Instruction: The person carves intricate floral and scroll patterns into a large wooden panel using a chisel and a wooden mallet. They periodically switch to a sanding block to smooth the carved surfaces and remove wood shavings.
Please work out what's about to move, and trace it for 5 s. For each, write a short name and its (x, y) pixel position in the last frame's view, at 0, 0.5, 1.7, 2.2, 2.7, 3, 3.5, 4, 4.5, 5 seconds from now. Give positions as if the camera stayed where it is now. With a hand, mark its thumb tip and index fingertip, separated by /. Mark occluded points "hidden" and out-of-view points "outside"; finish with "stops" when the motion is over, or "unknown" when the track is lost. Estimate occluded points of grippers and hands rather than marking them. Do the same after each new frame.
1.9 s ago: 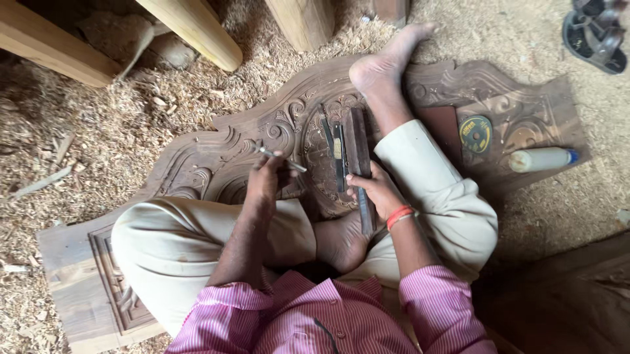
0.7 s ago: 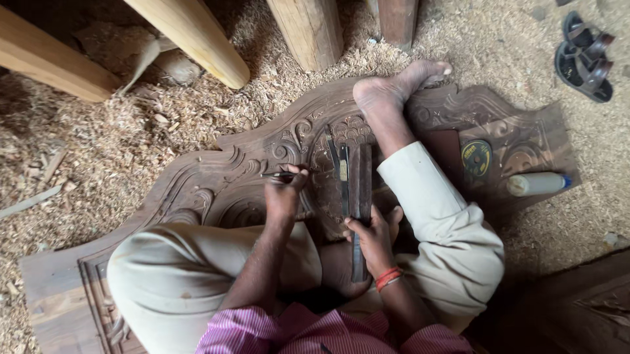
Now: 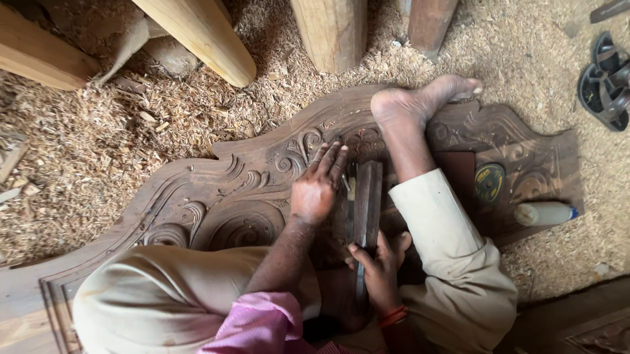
thin metal carving chisel: (339, 173) (338, 155) (338, 156) (347, 150) (356, 148) (344, 141) (203, 168) (266, 133) (317, 105) (312, 105)
dark wooden bar mallet: (366, 226) (362, 223) (389, 178) (385, 173) (386, 174) (378, 176) (383, 219) (369, 212) (374, 183) (352, 114)
left hand: (327, 173)/(344, 147) (330, 158)/(335, 131) (331, 157)/(331, 130) (335, 153)/(338, 126) (340, 152)/(339, 129) (327, 153)/(327, 131) (203, 161)/(200, 147) (302, 111)/(305, 109) (313, 106)/(322, 108) (309, 105)/(316, 108)
right hand: (353, 246)/(356, 228) (346, 242)/(356, 223) (346, 207)/(392, 188) (350, 199)/(392, 178) (358, 195)/(396, 174) (358, 194)/(394, 172) (357, 235)/(388, 202) (346, 231)/(376, 199) (343, 215)/(382, 183) (361, 149)/(386, 105)

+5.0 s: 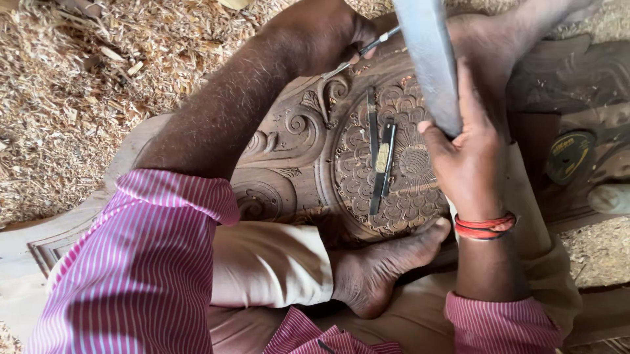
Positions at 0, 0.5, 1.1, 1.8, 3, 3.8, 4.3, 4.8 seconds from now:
thin metal carving chisel: (365, 50) (370, 37) (367, 23) (363, 10) (352, 9) (311, 25) (288, 112) (297, 126)
dark wooden bar mallet: (433, 69) (484, 73) (478, 67) (451, 50) (435, 51) (418, 53) (432, 184) (368, 148)
left hand: (362, 50)/(369, 55) (347, 74)/(358, 49) (339, 59)/(353, 38) (336, 41)/(342, 34) (339, 45)/(333, 32) (310, 49)/(306, 42) (294, 110)/(289, 97) (306, 105)/(300, 90)
right hand: (436, 117)/(495, 59) (433, 102)/(491, 36) (434, 100)/(476, 30) (446, 94)/(479, 23) (440, 96)/(469, 12) (423, 100)/(442, 7) (416, 213)/(430, 172) (387, 190)/(402, 148)

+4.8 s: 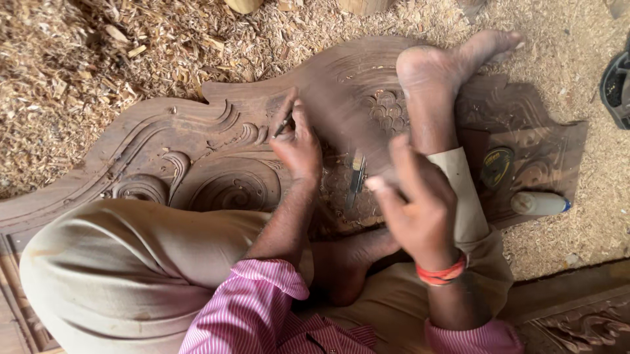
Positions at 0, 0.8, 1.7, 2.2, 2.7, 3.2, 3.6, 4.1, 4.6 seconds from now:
dark wooden bar mallet: (362, 143) (325, 92) (337, 71) (300, 75) (346, 56) (352, 47) (368, 32) (371, 34) (386, 32)
left hand: (296, 104)/(291, 89) (309, 114)/(302, 105) (304, 102)/(295, 93) (305, 88)/(301, 86) (300, 68)/(298, 73) (310, 65)/(307, 69) (311, 51)/(311, 61) (316, 46)/(310, 58) (325, 39)/(325, 36)
right hand: (374, 182)/(393, 144) (333, 86)/(305, 74) (329, 71)/(303, 53) (335, 75)/(305, 47) (341, 56)/(325, 31) (359, 48)/(336, 8) (379, 57)/outside (400, 59)/outside (406, 64)/outside

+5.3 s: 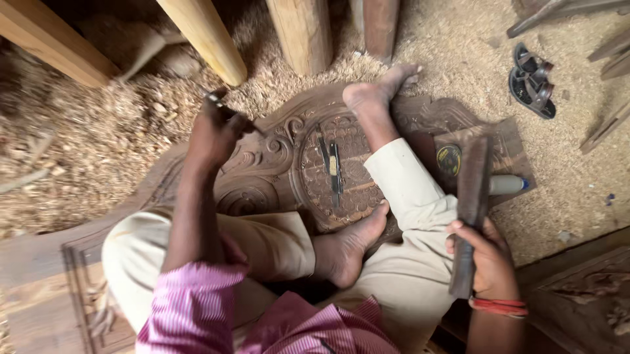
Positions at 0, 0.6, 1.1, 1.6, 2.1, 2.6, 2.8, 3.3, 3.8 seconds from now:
thin metal carving chisel: (234, 114) (168, 194) (124, 249) (125, 244) (158, 232) hidden hidden hidden hidden
dark wooden bar mallet: (471, 216) (516, 219) hidden hidden hidden hidden hidden hidden hidden
left hand: (239, 111)/(223, 86) (89, 261)/(93, 267) (135, 257)/(130, 255) (155, 268)/(140, 260) (161, 245)/(151, 239) (172, 272)/(150, 269) (169, 272)/(149, 271) (169, 235)/(153, 233) (168, 256)/(155, 253)
right hand: (457, 225)/(457, 218) (496, 233)/(506, 209) (429, 22)/(420, 32) (421, 0)/(423, 17) outside/(411, 17) (247, 159)/(245, 148) (241, 229)/(239, 207) (215, 252)/(215, 238) (163, 297)/(170, 279)

